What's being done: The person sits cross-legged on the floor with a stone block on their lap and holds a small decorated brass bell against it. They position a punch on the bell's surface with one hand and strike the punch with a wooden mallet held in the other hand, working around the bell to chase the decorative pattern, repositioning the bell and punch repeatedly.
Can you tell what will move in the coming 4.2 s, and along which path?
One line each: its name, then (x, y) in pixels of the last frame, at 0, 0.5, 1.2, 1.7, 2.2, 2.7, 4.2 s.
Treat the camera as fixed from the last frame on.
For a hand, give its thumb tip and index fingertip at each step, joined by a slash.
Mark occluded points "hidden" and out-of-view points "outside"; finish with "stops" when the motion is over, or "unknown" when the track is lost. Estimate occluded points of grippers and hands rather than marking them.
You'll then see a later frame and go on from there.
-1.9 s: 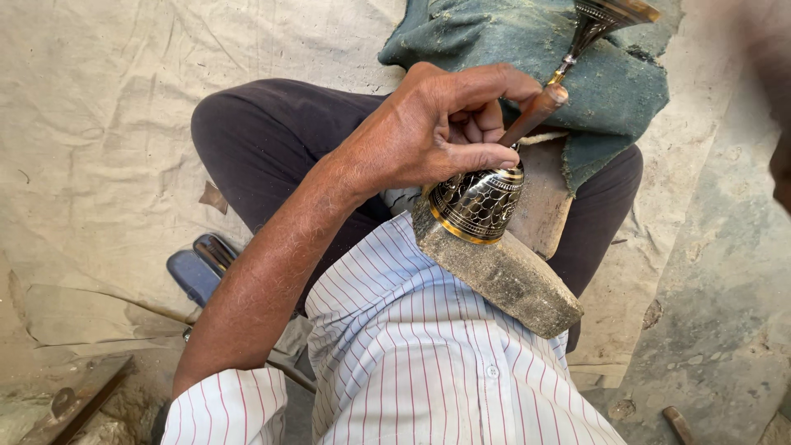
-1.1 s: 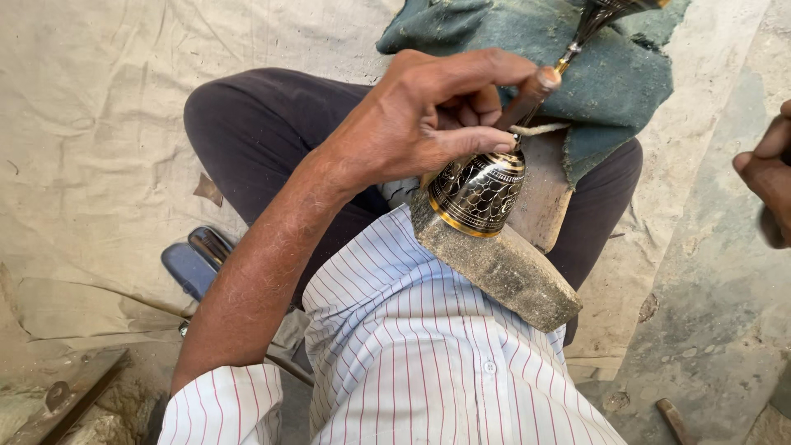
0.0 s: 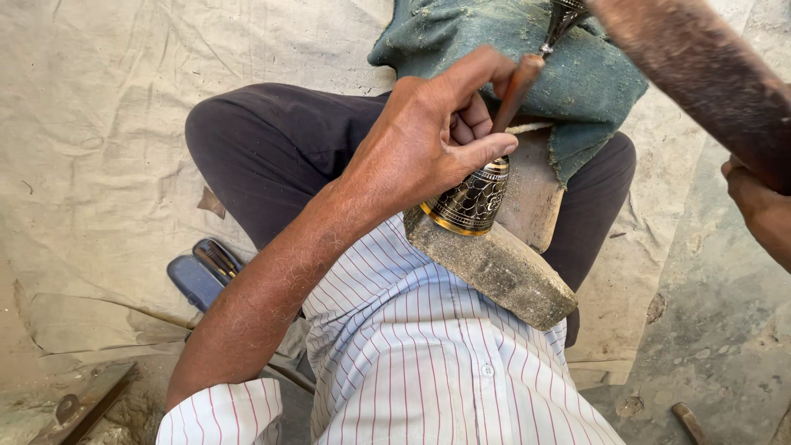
metal chasing punch: (514, 94) (526, 117) (307, 54) (399, 219) (423, 202) (477, 187) (496, 193)
dark wooden mallet: (704, 80) (655, 138) (600, 205) (589, 195) (595, 199) (671, 230) (690, 146)
left hand: (514, 147)/(524, 78) (512, 159)/(539, 92) (351, 72)/(335, 35) (418, 214)/(414, 193) (444, 223)/(425, 183) (483, 212)/(482, 168) (492, 215)/(498, 172)
right hand: (715, 167)/(743, 183) (730, 167)/(745, 168) (559, 226)/(575, 209) (554, 217)/(565, 200) (558, 225)/(568, 207) (622, 237)/(659, 198) (638, 247)/(657, 168)

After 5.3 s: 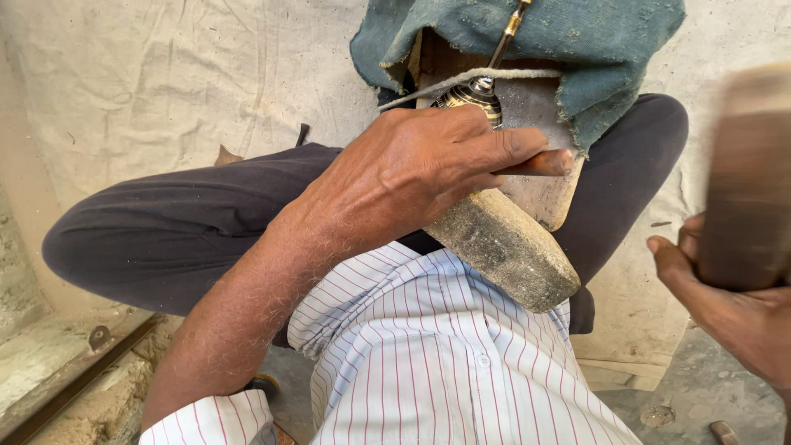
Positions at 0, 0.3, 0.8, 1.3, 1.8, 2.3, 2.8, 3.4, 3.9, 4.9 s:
engraved black and gold brass bell: (471, 106) (471, 106) (471, 106) (471, 106) (453, 137) (470, 117) (474, 109) (480, 124) stops
metal chasing punch: (534, 164) (528, 157) (528, 154) (528, 156) (360, 75) (347, 60) (456, 108) (445, 98) (482, 106) (481, 121)
dark wooden mallet: (749, 179) (656, 192) (757, 250) (776, 205) (533, 58) (613, 60) (534, 56) (731, 121) outside (754, 46)
left hand: (497, 185)/(554, 145) (496, 185)/(546, 140) (500, 184)/(557, 137) (486, 183)/(537, 136) (380, 82)/(355, 56) (390, 72)/(356, 30) (445, 144)/(452, 92) (451, 143)/(456, 74) (492, 141)/(481, 77) (488, 145)/(472, 87)
right hand: (655, 254)/(690, 227) (655, 254)/(690, 235) (670, 248)/(699, 244) (664, 266)/(687, 261) (481, 158)/(516, 95) (527, 137)/(569, 69) (483, 150)/(512, 78) (605, 170)/(638, 157) (708, 169)/(747, 144) (749, 110)/(774, 109)

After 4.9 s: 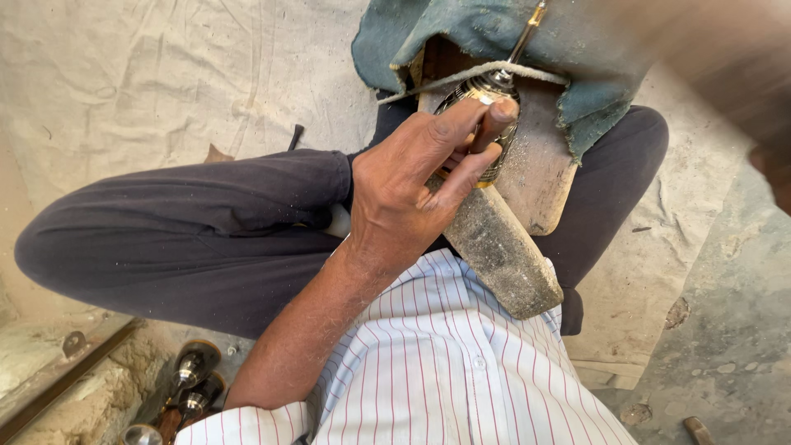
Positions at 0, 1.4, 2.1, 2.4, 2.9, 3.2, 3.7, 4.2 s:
metal chasing punch: (489, 130) (498, 124) (504, 126) (505, 129) (509, 131) (508, 135) (509, 138) (505, 143)
dark wooden mallet: (729, 68) (784, 60) outside (669, 122) (786, 111) (682, 140) (785, 134) (715, 160)
left hand: (494, 153)/(484, 97) (492, 154)/(493, 96) (490, 158)/(505, 100) (488, 159)/(511, 104) (491, 162)/(518, 107) (490, 162)/(521, 105) (490, 167)/(527, 122) (483, 167)/(524, 119)
right hand: (725, 128)/(747, 128) (735, 156)/(758, 170) (707, 193)/(733, 175) (704, 195)/(724, 172) (702, 214)/(727, 187) (694, 215)/(728, 201) (700, 220)/(718, 236) (692, 205)/(725, 189)

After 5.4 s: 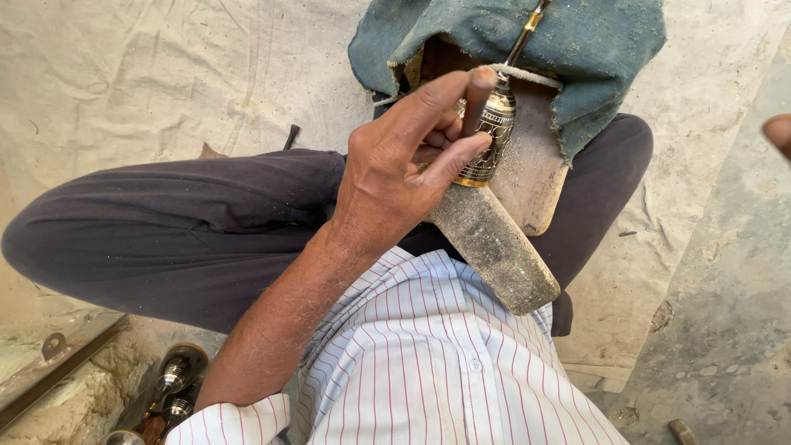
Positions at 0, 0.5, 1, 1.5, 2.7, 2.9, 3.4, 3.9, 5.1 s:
metal chasing punch: (475, 105) (482, 118) (517, 127) (551, 138) (554, 146) (554, 146) (562, 150) (562, 150) (555, 145)
dark wooden mallet: hidden hidden (738, 280) (645, 151) (683, 162) (691, 177) (708, 200) (656, 188) (726, 211)
left hand: (487, 148)/(478, 86) (488, 151)/(484, 96) (516, 155)/(526, 101) (515, 165)/(562, 113) (515, 165)/(565, 125) (518, 166)/(562, 127) (535, 165)/(586, 126) (529, 163)/(580, 125) (512, 168)/(564, 119)
right hand: (722, 149)/(733, 161) (724, 160)/(737, 165) (695, 168)/(709, 166) (660, 217)/(672, 197) (659, 216)/(681, 200) (657, 213)/(675, 202) (655, 222)/(664, 222) (657, 217)/(672, 214) (671, 215)/(689, 194)

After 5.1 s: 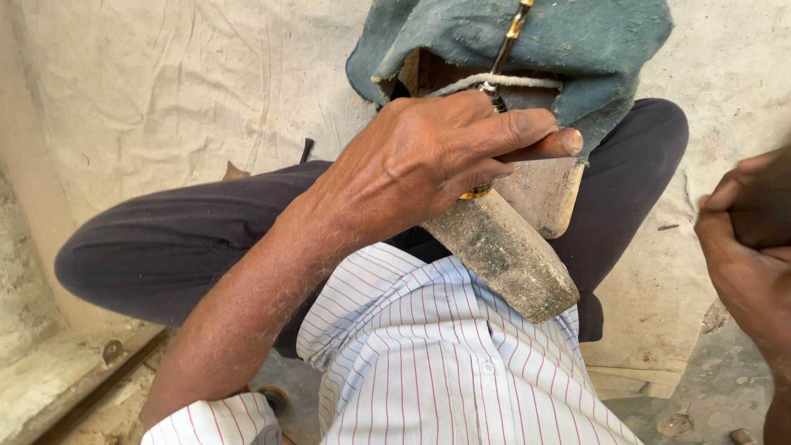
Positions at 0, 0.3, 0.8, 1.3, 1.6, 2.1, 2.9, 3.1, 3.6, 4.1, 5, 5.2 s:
metal chasing punch: (544, 147) (527, 133) (531, 121) (537, 123) (535, 126) (539, 121) (537, 123) (537, 122) (449, 91) (452, 99) (452, 87) (491, 100)
dark wooden mallet: (764, 200) (756, 231) (790, 153) (724, 116) (681, 124) (776, 93) (754, 114) (760, 121) (678, 92) (537, 111) (751, 155) (754, 235)
left hand: (504, 172)/(548, 121) (508, 161)/(524, 108) (508, 154)/(533, 92) (510, 158)/(535, 99) (514, 161)/(534, 101) (506, 158)/(541, 95) (509, 161)/(543, 102) (509, 160)/(539, 91) (454, 114)/(464, 65) (460, 115)/(473, 80) (467, 134)/(464, 72) (492, 148)/(504, 70)
right hand: (700, 206)/(720, 183) (726, 199)/(741, 199) (732, 189)/(738, 173) (730, 188)/(732, 174) (735, 188)/(736, 175) (740, 181)/(740, 169) (756, 202)/(760, 180) (766, 176)/(766, 177) (619, 180)/(639, 141) (548, 174)/(545, 138) (681, 217)/(728, 171) (700, 230)/(752, 181)

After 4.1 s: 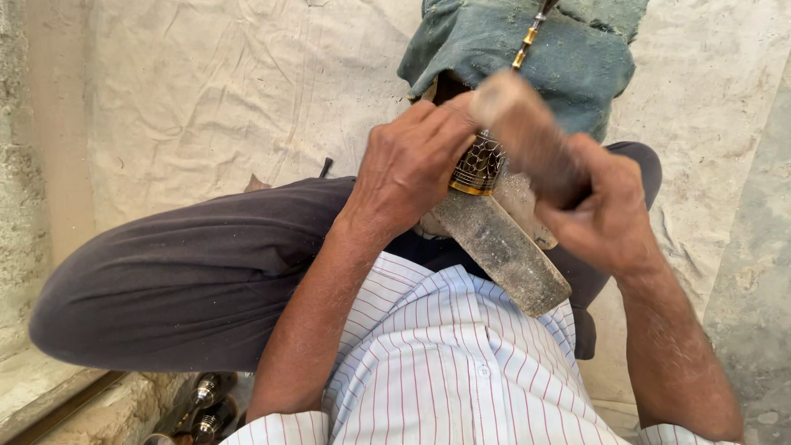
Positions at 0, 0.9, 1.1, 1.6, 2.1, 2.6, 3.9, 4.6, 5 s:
metal chasing punch: (463, 124) (466, 110) (496, 122) (509, 129) (511, 128) (514, 132) (532, 122) (527, 115) (527, 117)
dark wooden mallet: (531, 138) (706, 184) (712, 245) (671, 154) (711, 113) (693, 142) (717, 123) (719, 123) hidden
left hand: (469, 138)/(481, 109) (476, 148)/(476, 99) (495, 161)/(507, 99) (504, 159)/(507, 100) (503, 162)/(510, 101) (503, 167)/(509, 111) (516, 154)/(531, 89) (513, 149)/(529, 79) (513, 152)/(520, 91)
right hand: (541, 191)/(538, 160) (654, 236)/(689, 197) (668, 243)/(706, 201) (671, 199)/(701, 203) (660, 184)/(687, 186) (666, 185)/(694, 189) (672, 197)/(698, 202) stops

